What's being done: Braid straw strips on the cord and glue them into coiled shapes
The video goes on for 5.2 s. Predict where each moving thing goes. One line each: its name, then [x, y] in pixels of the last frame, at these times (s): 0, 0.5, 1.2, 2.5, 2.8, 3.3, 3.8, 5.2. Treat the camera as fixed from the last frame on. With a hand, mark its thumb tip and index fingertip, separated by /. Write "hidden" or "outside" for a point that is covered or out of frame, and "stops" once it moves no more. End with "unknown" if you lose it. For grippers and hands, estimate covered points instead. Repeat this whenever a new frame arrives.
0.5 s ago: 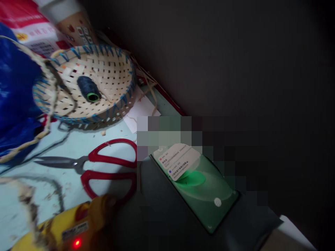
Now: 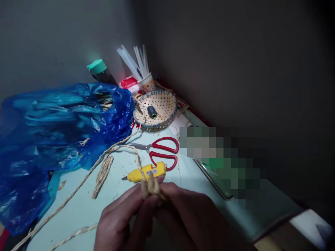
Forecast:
bunch of straw strips: [153, 188] [130, 209] [113, 220] [82, 228] [78, 229] [84, 203] [95, 245] [82, 221]
right hand: [156, 204]/[148, 196] [144, 224]/[135, 223] [126, 227]/[124, 237] [87, 242]/[82, 222] [79, 238]/[84, 230] [76, 219]/[76, 225] [97, 249]/outside [85, 244]/outside

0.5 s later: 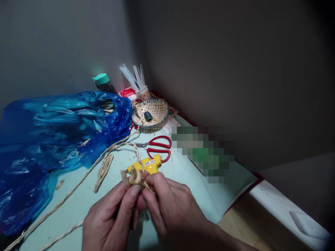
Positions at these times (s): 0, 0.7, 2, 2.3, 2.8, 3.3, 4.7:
bunch of straw strips: [136, 179] [124, 186] [101, 191] [98, 192] [101, 175] [113, 199] [97, 193]
left hand: [140, 186]/[142, 208] [122, 182]/[126, 197] [107, 186]/[113, 184] [99, 192]/[99, 172] [102, 184]/[102, 181] [113, 208]/[117, 211] [99, 194]/[103, 204]
right hand: [147, 190]/[140, 190] [134, 190]/[133, 199] [108, 196]/[100, 188] [101, 195]/[102, 193] [96, 184]/[95, 191] [116, 197]/[104, 200] [103, 204]/[101, 214]

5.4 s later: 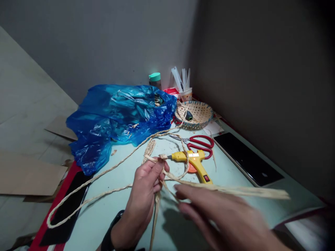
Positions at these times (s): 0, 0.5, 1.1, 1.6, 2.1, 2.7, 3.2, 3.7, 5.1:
bunch of straw strips: [163, 172] [175, 181] [176, 167] [164, 165] [165, 167] [166, 160] [171, 158] [169, 157] [168, 165]
left hand: [165, 157]/[167, 169] [179, 175]/[179, 194] [178, 163]/[183, 173] [166, 162]/[170, 169] [168, 162]/[173, 168] [166, 165]/[173, 166] [163, 165]/[166, 161] [164, 163]/[163, 171] [169, 167]/[171, 183]
right hand: [185, 198]/[172, 181] [170, 159]/[177, 170] [172, 150]/[177, 155] [164, 164]/[164, 164] [164, 170]/[166, 169] [163, 160]/[163, 152] [168, 156]/[172, 163] [170, 156]/[174, 161] [176, 171]/[166, 160]

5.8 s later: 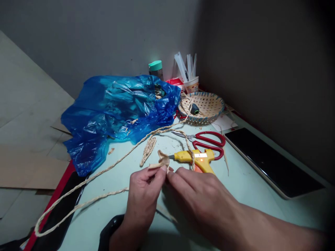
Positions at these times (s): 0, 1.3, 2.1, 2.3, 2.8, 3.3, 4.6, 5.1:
bunch of straw strips: [164, 166] [177, 172] [170, 167] [171, 169] [172, 161] [173, 161] [162, 165] [156, 167]
right hand: [178, 185]/[169, 187] [171, 158]/[182, 169] [166, 181]/[167, 182] [170, 178]/[171, 182] [169, 163]/[184, 187] [170, 160]/[172, 180] [174, 171]/[177, 174] [165, 200]/[161, 198]

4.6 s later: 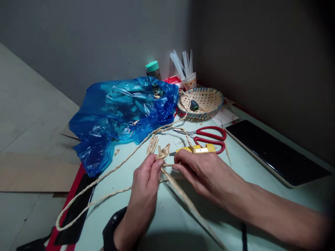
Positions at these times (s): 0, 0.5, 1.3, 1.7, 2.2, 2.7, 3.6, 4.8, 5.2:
bunch of straw strips: [163, 162] [158, 164] [177, 170] [177, 169] [168, 161] [174, 156] [168, 157] [168, 160] [171, 159]
left hand: [162, 159]/[162, 172] [164, 156]/[166, 166] [180, 168]/[183, 169] [180, 171]/[183, 171] [169, 166]/[164, 157] [163, 169]/[169, 169] [173, 162]/[175, 165] [169, 162]/[167, 162] [165, 163]/[168, 166]
right hand: [175, 167]/[178, 169] [167, 193]/[165, 192] [171, 150]/[173, 163] [172, 144]/[173, 156] [167, 169]/[173, 179] [173, 157]/[181, 177] [168, 162]/[174, 177] [165, 170]/[170, 174] [170, 166]/[183, 182]

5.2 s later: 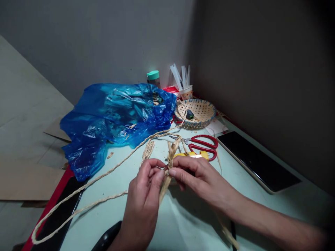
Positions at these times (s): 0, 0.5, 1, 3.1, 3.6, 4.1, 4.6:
bunch of straw strips: [170, 163] [175, 154] [167, 163] [170, 167] [170, 164] [178, 155] [171, 164]
left hand: [164, 167]/[166, 170] [170, 184]/[178, 176] [171, 167]/[173, 169] [166, 171]/[162, 179] [166, 166]/[168, 173] [170, 186]/[181, 178] [175, 169]/[180, 171]
right hand: [168, 170]/[180, 187] [170, 162]/[168, 173] [169, 165]/[167, 161] [165, 176]/[169, 184] [165, 168]/[175, 179] [172, 155]/[180, 162] [169, 168]/[172, 176]

